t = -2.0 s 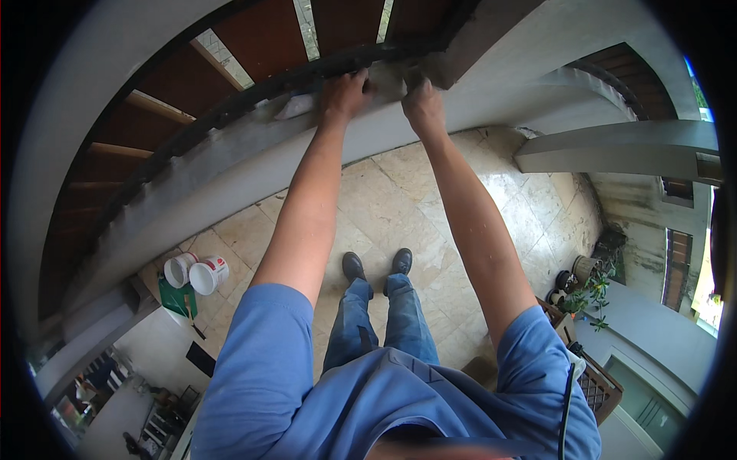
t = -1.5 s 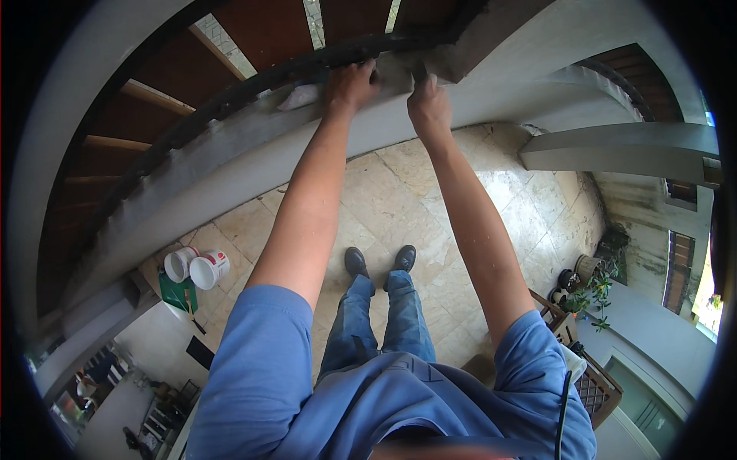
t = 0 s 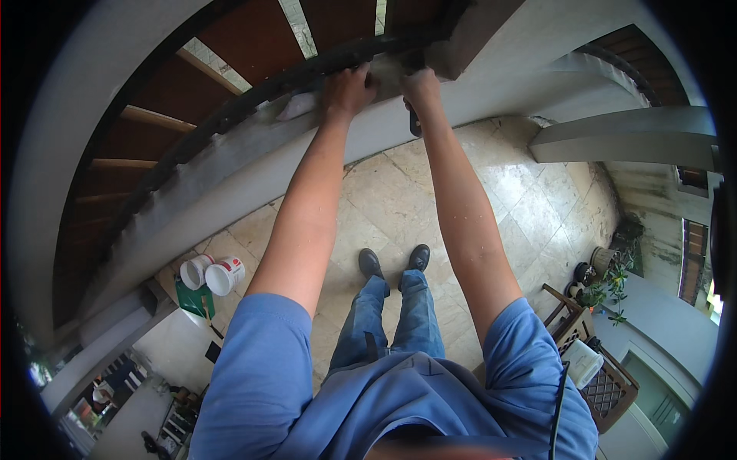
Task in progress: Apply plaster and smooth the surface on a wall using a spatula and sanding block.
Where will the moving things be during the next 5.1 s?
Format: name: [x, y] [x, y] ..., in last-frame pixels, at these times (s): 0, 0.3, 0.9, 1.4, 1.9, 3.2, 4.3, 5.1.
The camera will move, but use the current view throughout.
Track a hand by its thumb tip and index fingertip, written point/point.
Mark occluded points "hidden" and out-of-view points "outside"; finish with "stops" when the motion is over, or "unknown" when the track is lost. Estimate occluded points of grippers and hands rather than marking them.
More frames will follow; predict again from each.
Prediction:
dark-handled metal spatula: [413, 98] [428, 105] [415, 104] [410, 104] [410, 105] [409, 97] [419, 113] [406, 96]
left hand: [376, 78]/[366, 73] [379, 80]/[370, 75] [386, 91]/[376, 91] [389, 111]/[397, 84] [388, 105]/[389, 80] [392, 101]/[390, 76] [400, 114]/[406, 92] [386, 95]/[390, 74]
right hand: [403, 78]/[408, 88] [408, 92]/[413, 106] [417, 95]/[405, 110] [408, 94]/[405, 114] [407, 95]/[406, 115] [406, 88]/[410, 104] [414, 100]/[416, 123] [398, 83]/[404, 98]

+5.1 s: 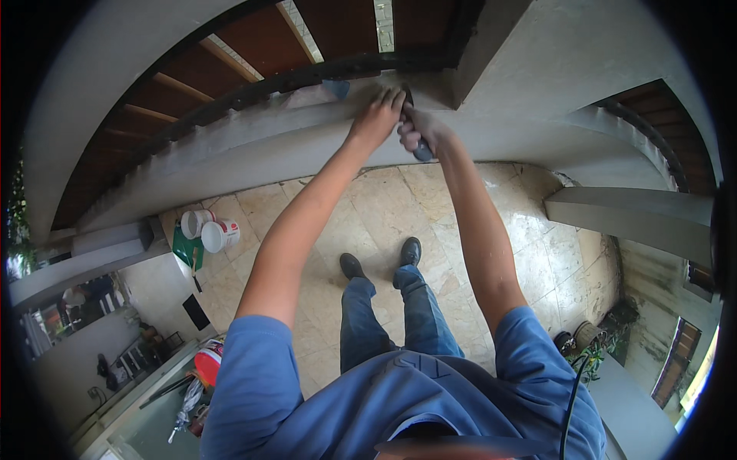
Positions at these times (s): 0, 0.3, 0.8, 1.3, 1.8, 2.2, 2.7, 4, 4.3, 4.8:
dark-handled metal spatula: [410, 117] [413, 120] [411, 133] [416, 121] [429, 119] [434, 116] [438, 132] [435, 130] [431, 135] [433, 111]
left hand: [393, 112]/[401, 93] [395, 117]/[402, 97] [393, 124]/[399, 103] [399, 119]/[407, 99] [412, 114]/[416, 95] [416, 108]/[418, 90] [419, 121]/[423, 101] [415, 124]/[421, 104] [414, 126]/[419, 108] [410, 112]/[412, 98]
right hand: [405, 103]/[405, 118] [408, 108]/[407, 124] [407, 113]/[404, 132] [415, 108]/[412, 128] [427, 109]/[424, 127] [430, 101]/[431, 120] [435, 119]/[437, 137] [432, 116]/[433, 135] [429, 118]/[430, 138] [425, 99]/[428, 117]

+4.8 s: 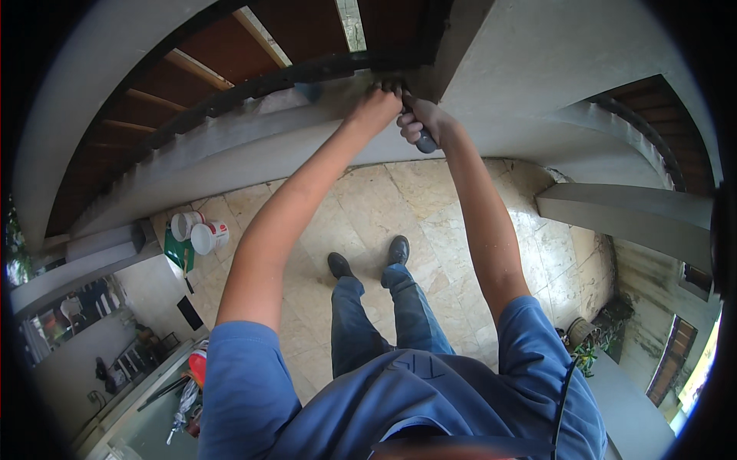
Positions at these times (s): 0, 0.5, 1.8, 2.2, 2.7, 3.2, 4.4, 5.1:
dark-handled metal spatula: [411, 109] [416, 139] [405, 91] [400, 91] [389, 91] [412, 108] [421, 113] [409, 137]
left hand: [388, 112]/[390, 96] [400, 125]/[404, 109] [349, 118]/[352, 97] [349, 117]/[353, 97] [346, 117]/[350, 95] [342, 118]/[346, 95] [335, 120]/[340, 98] [372, 108]/[358, 114]
right hand: [403, 97]/[405, 116] [415, 120]/[416, 141] [406, 106]/[408, 93] [404, 108]/[404, 91] [384, 112]/[390, 99] [413, 127]/[422, 118] [420, 131]/[429, 122] [402, 148]/[395, 151]

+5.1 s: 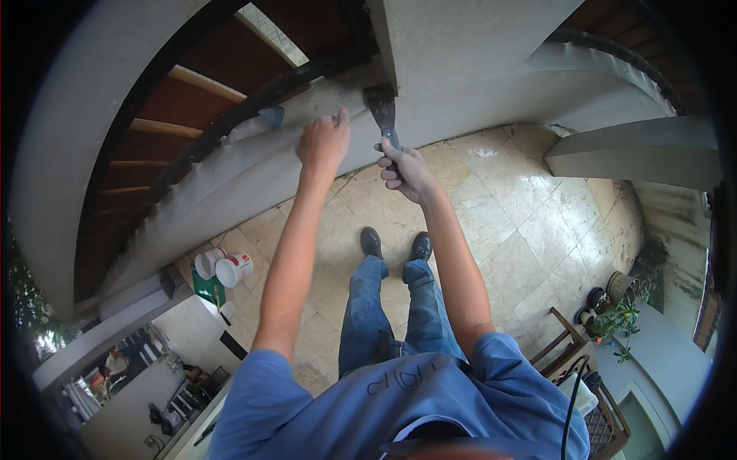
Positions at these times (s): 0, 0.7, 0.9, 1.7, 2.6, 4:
dark-handled metal spatula: [388, 129] [394, 133] [397, 134] [396, 125] [398, 119] [398, 85]
left hand: [344, 110]/[335, 119] [382, 114]/[395, 137] [384, 115]/[397, 142] [385, 111]/[401, 138] [385, 96]/[400, 121] [370, 111]/[373, 149]
right hand: [383, 142]/[379, 146] [397, 150]/[390, 153] [401, 151]/[395, 161] [404, 141]/[394, 149] [404, 129]/[398, 130] [384, 50]/[390, 53]

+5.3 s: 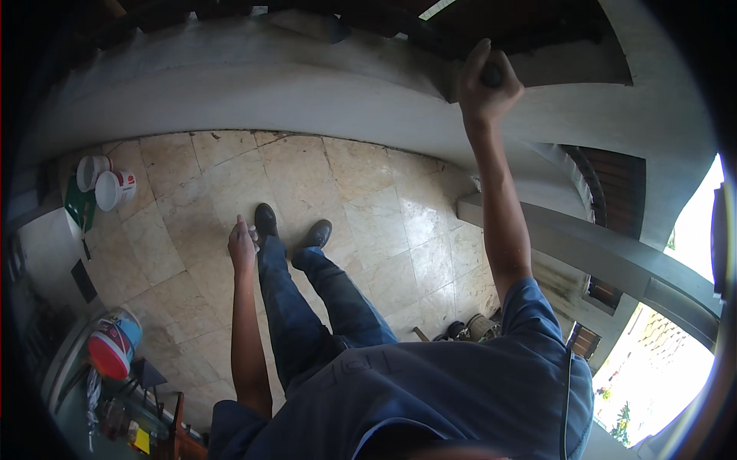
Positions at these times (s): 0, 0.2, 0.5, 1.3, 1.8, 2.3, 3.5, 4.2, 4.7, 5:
dark-handled metal spatula: [484, 77] [472, 60] [482, 78] [478, 59] [487, 59] [468, 79] [380, 332] [371, 331] [363, 337] [355, 347]
folded sandpaper sheet: [309, 25] [309, 25] [309, 25] [309, 25] [309, 25] [309, 25] [309, 25] [289, 24] [397, 62] [421, 66]
left hand: [238, 215]/[251, 228] [240, 217]/[254, 230] [236, 214]/[251, 227] [243, 215]/[258, 229] [243, 215]/[256, 229] [247, 213]/[262, 227] [419, 112]/[427, 97] [287, 25]/[248, 11] [409, 79]/[405, 68] [417, 85]/[408, 80]
right hand: [487, 45]/[478, 63] [469, 35]/[464, 53] [482, 41]/[479, 60] [471, 23]/[472, 39] [476, 28]/[477, 44] [498, 32]/[485, 44] [391, 303]/[386, 312] [385, 300]/[379, 311] [378, 309]/[371, 315] [372, 320]/[365, 328]

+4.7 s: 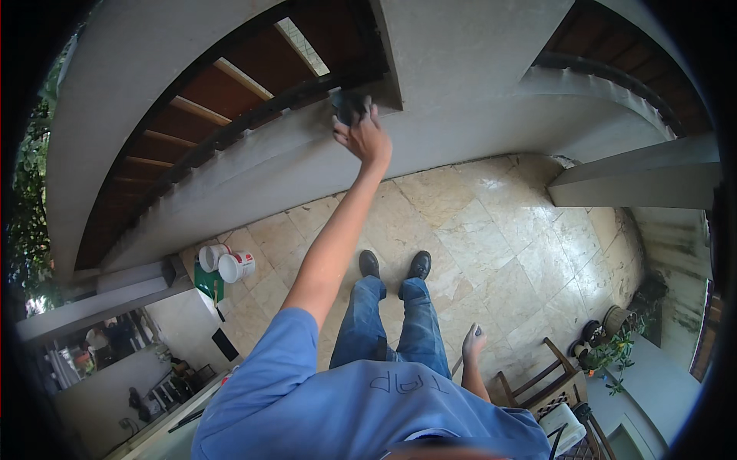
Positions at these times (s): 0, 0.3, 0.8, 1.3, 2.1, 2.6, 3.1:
folded sandpaper sheet: [349, 107] [378, 94] [385, 98] [374, 102] [341, 112] [350, 110] [357, 108]
left hand: [375, 110]/[370, 103] [393, 108]/[387, 107] [399, 124]/[392, 114] [391, 124]/[391, 111] [357, 134]/[356, 117] [371, 123]/[377, 107] [383, 118]/[382, 109]
right hand: [476, 324]/[471, 331] [473, 336]/[468, 345] [465, 326]/[460, 333] [467, 326]/[463, 337] [463, 328]/[459, 338] [462, 331]/[458, 342] [461, 336]/[456, 346]

